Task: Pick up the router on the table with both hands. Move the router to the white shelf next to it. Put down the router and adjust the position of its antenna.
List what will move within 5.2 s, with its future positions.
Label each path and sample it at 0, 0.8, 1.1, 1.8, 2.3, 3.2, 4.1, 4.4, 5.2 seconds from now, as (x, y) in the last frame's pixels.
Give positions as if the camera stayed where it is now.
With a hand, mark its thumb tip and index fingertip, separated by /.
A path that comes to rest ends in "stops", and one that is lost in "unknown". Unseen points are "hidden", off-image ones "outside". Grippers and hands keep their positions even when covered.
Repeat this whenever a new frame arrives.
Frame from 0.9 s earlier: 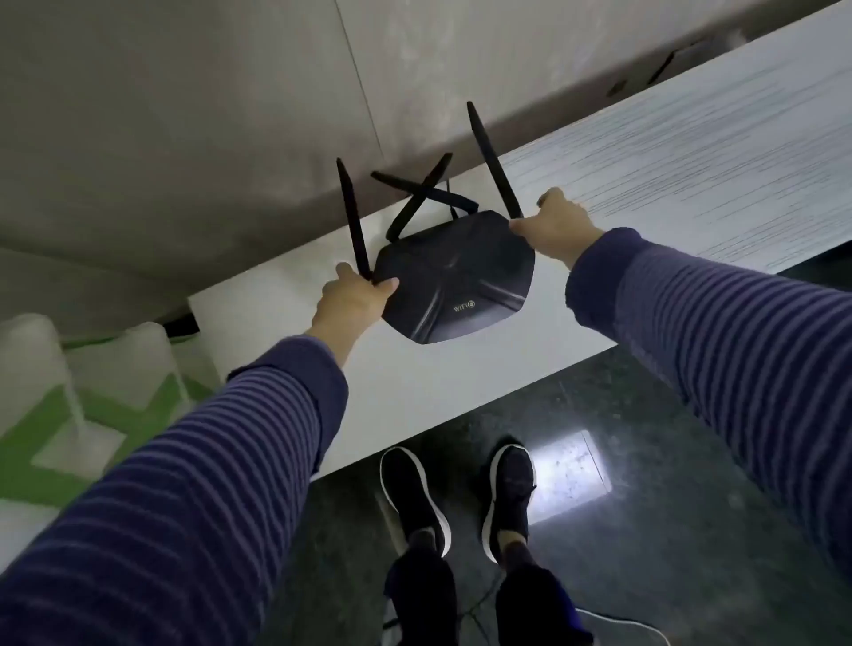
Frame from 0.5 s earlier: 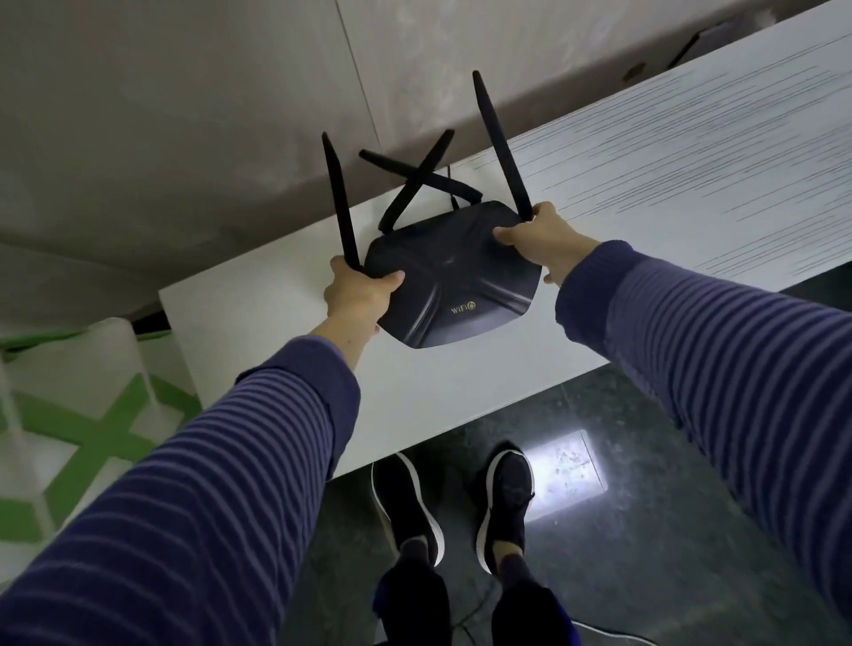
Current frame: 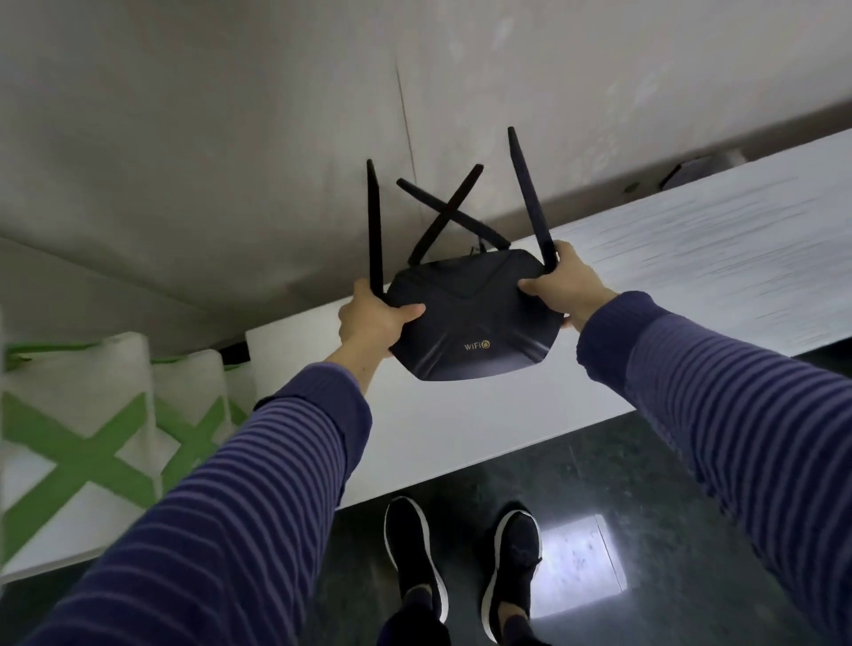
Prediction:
black router with four antennas: (474, 314) outside outside outside outside outside outside outside outside
left hand: (423, 305)/(382, 291) outside unknown
right hand: (517, 281)/(543, 248) outside unknown

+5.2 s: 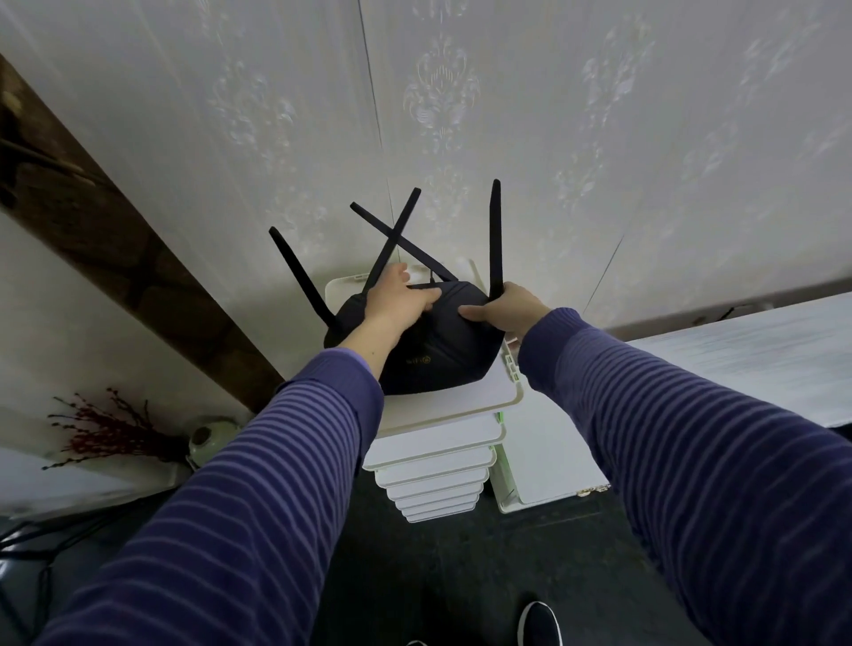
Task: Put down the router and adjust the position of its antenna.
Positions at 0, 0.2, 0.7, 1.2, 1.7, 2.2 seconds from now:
left hand: (438, 291)/(408, 267) (447, 284)/(411, 243) (452, 286)/(440, 226) (412, 285)/(408, 259) (412, 294)/(377, 247) (410, 305)/(362, 254)

